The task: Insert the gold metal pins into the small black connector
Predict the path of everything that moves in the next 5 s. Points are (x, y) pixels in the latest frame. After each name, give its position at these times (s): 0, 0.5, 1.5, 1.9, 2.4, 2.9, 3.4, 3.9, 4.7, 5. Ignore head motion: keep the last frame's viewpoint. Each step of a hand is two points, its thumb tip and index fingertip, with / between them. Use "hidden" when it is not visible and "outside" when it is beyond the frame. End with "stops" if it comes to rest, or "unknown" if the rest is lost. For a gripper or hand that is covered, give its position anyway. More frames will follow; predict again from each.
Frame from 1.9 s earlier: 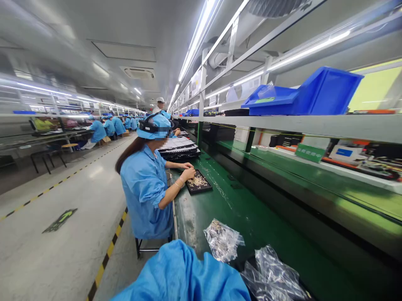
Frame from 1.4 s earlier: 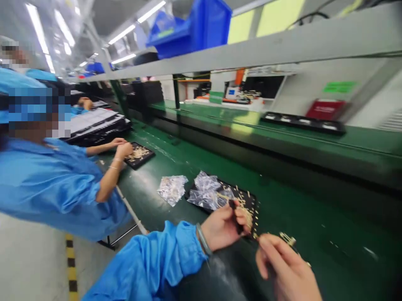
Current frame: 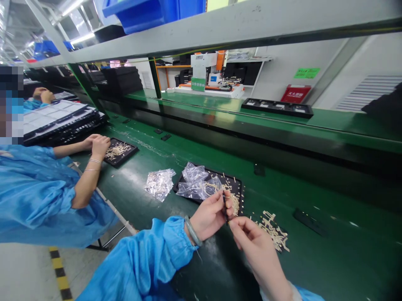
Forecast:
black plastic connector plate: (225, 207) (226, 208) (222, 207) (224, 207) (222, 207) (227, 210) (233, 219) (245, 212) (234, 214) (234, 214)
left hand: (229, 198)/(229, 196) (229, 197)/(228, 199) (223, 196)/(222, 199) (220, 196)/(221, 199) (219, 200)/(219, 200) (231, 200)/(230, 204) (238, 212)/(238, 214) (239, 210)/(239, 202) (232, 209)/(237, 214) (231, 209)/(238, 215)
right hand: (231, 221)/(230, 230) (231, 220)/(231, 230) (236, 221)/(234, 229) (238, 225)/(234, 226) (236, 229)/(231, 225) (250, 229)/(234, 220) (243, 231)/(232, 231) (257, 217)/(252, 218) (243, 217)/(242, 222) (242, 219)/(243, 227)

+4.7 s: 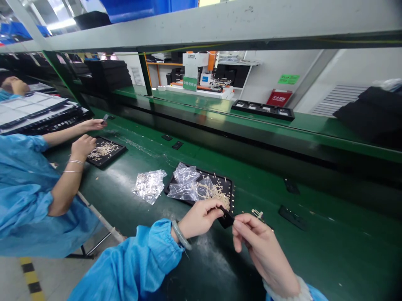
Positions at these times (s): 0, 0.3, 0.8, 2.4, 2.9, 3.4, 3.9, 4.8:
black plastic connector plate: (225, 217) (226, 216) (227, 220) (280, 177) stops
black plastic connector plate: (293, 217) (293, 217) (293, 217) (296, 218) (275, 238) (241, 270) (232, 231) (215, 206)
right hand: (234, 219)/(233, 223) (233, 221)/(235, 229) (230, 225)/(235, 233) (294, 221)/(295, 212) (178, 190)/(175, 183) (260, 231)/(257, 228) (242, 228)/(230, 223) (228, 221)/(228, 229)

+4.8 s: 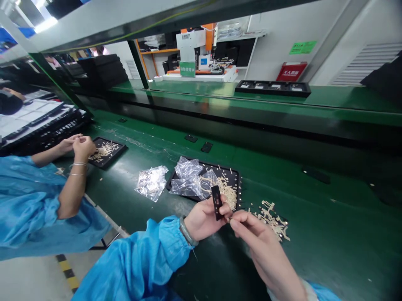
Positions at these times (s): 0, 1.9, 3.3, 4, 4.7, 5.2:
left hand: (222, 210)/(224, 200) (220, 201)/(223, 202) (227, 208)/(222, 205) (221, 198)/(221, 203) (219, 201)/(219, 204) (217, 199)/(216, 202)
right hand: (232, 219)/(233, 227) (242, 215)/(239, 224) (224, 226)/(225, 235) (229, 223)/(228, 228) (241, 224)/(236, 222) (240, 236)/(230, 233)

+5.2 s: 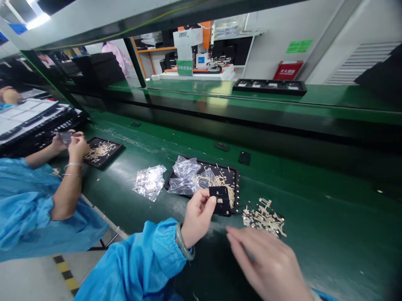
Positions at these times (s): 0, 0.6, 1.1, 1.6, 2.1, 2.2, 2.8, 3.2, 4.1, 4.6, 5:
black plastic connector plate: (220, 201) (235, 211) (233, 216) (232, 221) (233, 223) (233, 224) (235, 207) (357, 166) (357, 166) hidden hidden
black plastic connector plate: (222, 146) (222, 146) (222, 146) (222, 146) (222, 146) (222, 146) (222, 146) (222, 146) (247, 151) (209, 194) (215, 202)
left hand: (215, 197)/(214, 200) (233, 214)/(233, 202) (229, 213)/(232, 218) (228, 215)/(232, 220) (228, 216)/(232, 223) (227, 217)/(232, 223) (225, 213)/(236, 211) (231, 220)/(238, 212) (219, 196)/(222, 191) (215, 190)/(219, 189) (222, 197)/(226, 194)
right hand: (238, 234)/(228, 231) (244, 214)/(245, 221) (240, 217)/(240, 224) (238, 225)/(242, 231) (236, 231)/(243, 235) (236, 231)/(243, 236) (246, 214)/(241, 215) (288, 189)/(283, 187) (257, 155)/(255, 158) (244, 210)/(239, 207) (243, 216)/(239, 212)

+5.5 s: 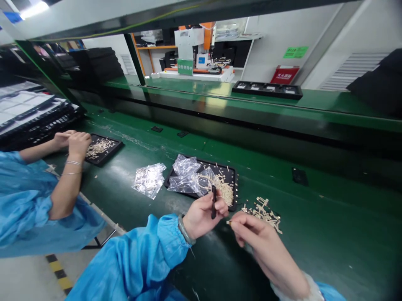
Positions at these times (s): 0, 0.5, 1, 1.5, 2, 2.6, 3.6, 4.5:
black plastic connector plate: (214, 202) (214, 204) (217, 204) (217, 201) (216, 201) (216, 201) (217, 203) (225, 207)
gold metal pin: (229, 222) (217, 217) (217, 220) (221, 217) (223, 215) (225, 215) (227, 216) hidden
left hand: (219, 201)/(221, 194) (221, 206)/(220, 196) (222, 201)/(222, 196) (219, 196)/(219, 197) (217, 193)/(217, 197) (215, 194)/(216, 198) (214, 197)/(215, 199) (222, 196)/(229, 200)
right hand: (231, 219)/(235, 233) (219, 216)/(224, 230) (219, 218)/(221, 228) (223, 217)/(225, 228) (225, 216)/(223, 220) (228, 214)/(228, 225) (232, 221)/(229, 222) (235, 218)/(225, 214)

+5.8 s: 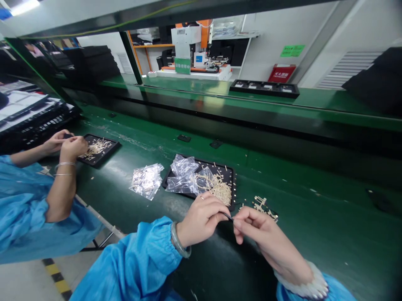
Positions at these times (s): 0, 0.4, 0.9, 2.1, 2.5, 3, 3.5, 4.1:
black plastic connector plate: (227, 217) (229, 222) hidden (304, 170) stops
left hand: (227, 213)/(232, 219) (224, 216)/(231, 222) (228, 214)/(233, 200) (226, 211)/(232, 209) (226, 211)/(233, 209) (232, 210)/(229, 209) (223, 220)/(230, 227) (222, 204)/(224, 205)
right hand: (233, 218)/(237, 227) (232, 222)/(238, 228) (251, 191)/(251, 192) (250, 199)/(244, 198) (257, 195)/(255, 194) (229, 213)/(228, 213) (227, 219)/(229, 233) (226, 204)/(226, 209)

